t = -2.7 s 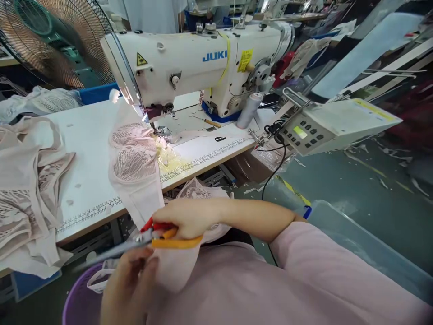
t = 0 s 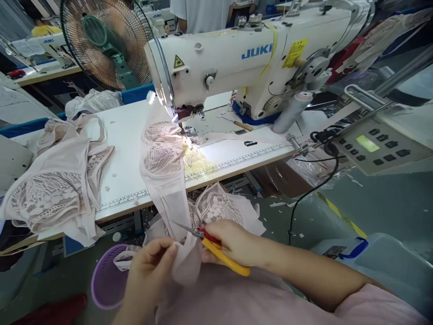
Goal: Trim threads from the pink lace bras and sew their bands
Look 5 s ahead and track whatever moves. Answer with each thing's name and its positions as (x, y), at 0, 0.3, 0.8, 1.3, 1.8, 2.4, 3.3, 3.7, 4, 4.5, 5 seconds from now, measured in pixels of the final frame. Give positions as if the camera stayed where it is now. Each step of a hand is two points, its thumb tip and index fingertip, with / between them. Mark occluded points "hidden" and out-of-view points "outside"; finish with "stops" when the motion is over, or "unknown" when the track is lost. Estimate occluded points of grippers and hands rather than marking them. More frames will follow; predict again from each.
orange and red handled scissors: (205, 239) (210, 254) (257, 218) (247, 218) (199, 247) (222, 242) (201, 213) (215, 232) (217, 233) (216, 234) (218, 226)
pink lace bra piece: (185, 262) (195, 283) (207, 254) (209, 249) (188, 270) (191, 273) (205, 266) (194, 270) stops
left hand: (180, 247)/(179, 251) (197, 274)/(193, 264) (160, 266)/(168, 260) (174, 264)/(178, 265) (151, 269)/(167, 260) (156, 245)/(149, 228) (197, 235)/(201, 244) (192, 232)/(189, 246) (193, 234)/(193, 243) (192, 235)/(193, 242) (185, 236)/(181, 248)
right hand: (199, 265)/(218, 249) (195, 276)/(208, 263) (234, 224)/(244, 231) (230, 223)/(227, 217) (205, 255)/(199, 250) (214, 265)/(221, 249) (183, 240)/(197, 222) (221, 262)/(231, 239) (221, 272)/(233, 239) (216, 259)/(234, 242) (214, 245)/(233, 233)

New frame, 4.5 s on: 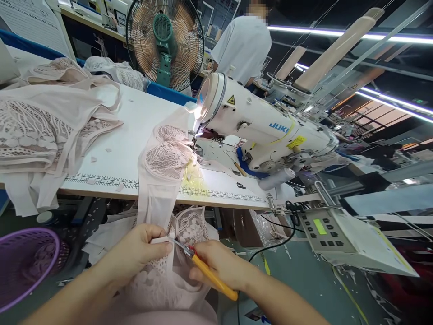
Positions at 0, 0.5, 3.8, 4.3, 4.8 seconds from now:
orange and red handled scissors: (191, 254) (199, 246) (187, 239) (164, 273) (175, 230)
pink lace bra piece: (164, 159) (164, 159) hidden hidden (144, 265)
left hand: (178, 246)/(172, 254) (170, 244)/(155, 256) unknown
right hand: (184, 280)/(205, 269) (191, 265)/(209, 259) (193, 258)/(191, 248) (177, 293)/(168, 280) (185, 240)/(193, 236)

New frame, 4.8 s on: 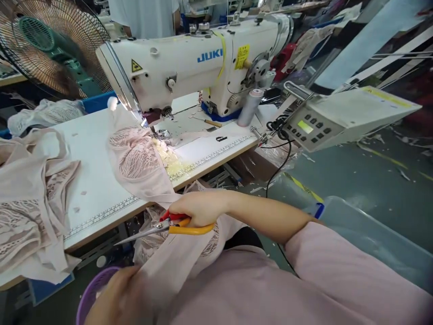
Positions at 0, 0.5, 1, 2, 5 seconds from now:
orange and red handled scissors: (168, 226) (161, 220) (157, 219) (197, 233) (194, 242)
pink lace bra piece: (173, 260) (185, 249) (185, 249) (176, 256) (175, 265)
left hand: (144, 279)/(144, 268) (169, 237)/(167, 242) (171, 234)/(165, 239) (163, 234)/(160, 239) (130, 274)/(130, 262)
right hand: (183, 226)/(185, 220) (184, 227)/(183, 217) (181, 226)/(180, 217) (202, 263)/(209, 238) (208, 248)/(199, 246)

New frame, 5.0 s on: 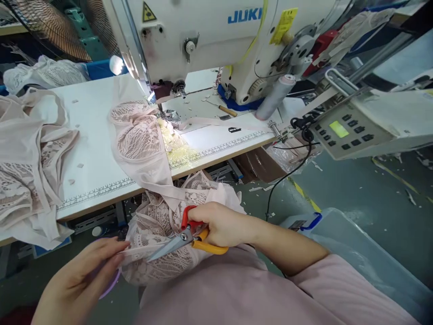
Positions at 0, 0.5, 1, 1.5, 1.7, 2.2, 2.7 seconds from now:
orange and red handled scissors: (188, 235) (225, 214) (207, 199) (203, 203) (210, 210) (209, 215) (211, 207)
pink lace bra piece: (166, 253) (191, 253) (200, 247) (189, 252) (187, 251) (184, 252) (187, 250)
left hand: (119, 255)/(120, 243) (175, 231)/(165, 204) (189, 221)/(189, 201) (189, 215)/(187, 225) (187, 214)/(182, 224) (185, 218)/(183, 225) (182, 216)/(177, 226)
right hand: (202, 243)/(193, 241) (208, 234)/(213, 224) (186, 222)/(197, 207) (204, 237)/(209, 215) (215, 241)/(223, 221) (213, 243)/(225, 222) (206, 228)/(223, 219)

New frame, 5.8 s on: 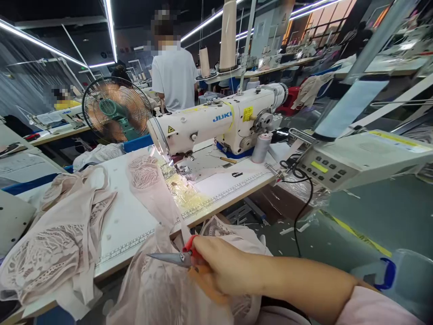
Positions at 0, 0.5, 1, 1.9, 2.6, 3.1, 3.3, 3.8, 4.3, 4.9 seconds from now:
orange and red handled scissors: (189, 259) outside (188, 263) (175, 256) (174, 260) (220, 289) (210, 286) (204, 285) (193, 278) (255, 241)
pink lace bra piece: hidden hidden hidden (201, 302) (203, 302) (196, 312) (194, 317) (191, 321) (207, 324) (220, 296)
right hand: (207, 276)/(194, 263) outside (204, 269)/(206, 260) (193, 265)/(198, 256) (193, 271)/(195, 257) outside/(240, 304) outside/(230, 306) (210, 323)/(224, 305) (203, 308)/(213, 288) (247, 249)/(265, 251)

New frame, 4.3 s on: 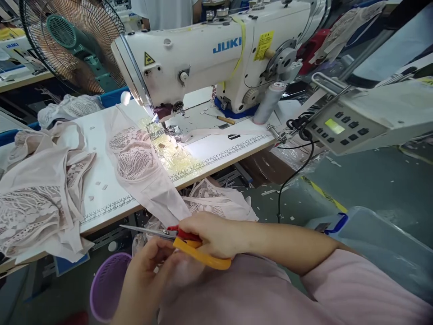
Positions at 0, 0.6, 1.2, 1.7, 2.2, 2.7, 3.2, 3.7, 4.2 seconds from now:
orange and red handled scissors: (175, 237) (242, 204) (188, 245) (193, 240) (204, 247) (223, 244) (185, 212) (183, 208) (176, 205)
pink lace bra piece: (186, 271) (200, 249) (179, 271) (180, 270) (182, 269) (184, 268) (195, 265) (195, 258) (193, 260)
left hand: (179, 252)/(176, 251) (164, 262)/(168, 262) (158, 261)/(168, 253) unknown
right hand: (183, 261)/(194, 244) (232, 211)/(250, 213) (201, 253)/(195, 251) (205, 249)/(204, 246) (213, 256)/(214, 251) (220, 255)/(226, 248) (171, 240)/(186, 220) (167, 234)/(184, 216) (162, 234)/(181, 216)

